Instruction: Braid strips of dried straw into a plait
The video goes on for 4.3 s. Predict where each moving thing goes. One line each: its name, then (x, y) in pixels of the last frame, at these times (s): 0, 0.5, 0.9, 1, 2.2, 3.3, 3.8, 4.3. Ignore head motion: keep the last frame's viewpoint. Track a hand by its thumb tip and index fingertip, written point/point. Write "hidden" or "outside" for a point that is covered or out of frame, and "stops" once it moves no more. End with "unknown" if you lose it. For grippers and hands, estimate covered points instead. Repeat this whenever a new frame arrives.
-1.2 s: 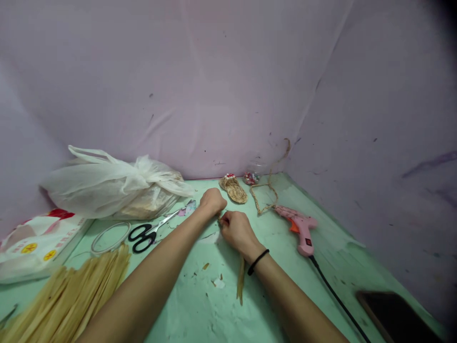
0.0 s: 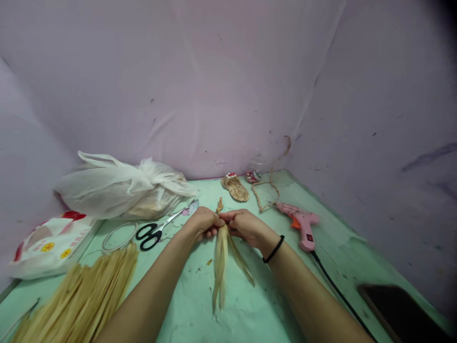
left hand: (228, 223)/(221, 226) (222, 218)/(221, 225) (222, 220)/(220, 225) (222, 219)/(221, 224) (222, 211)/(220, 212) (224, 219)/(222, 222) (225, 217)/(227, 223) (224, 220)/(225, 224)
right hand: (226, 229)/(214, 222) (218, 227)/(220, 228) (218, 226)/(221, 228) (219, 226)/(221, 228) (215, 210)/(215, 215) (225, 231)/(225, 229) (225, 222)/(224, 226) (228, 225)/(227, 226)

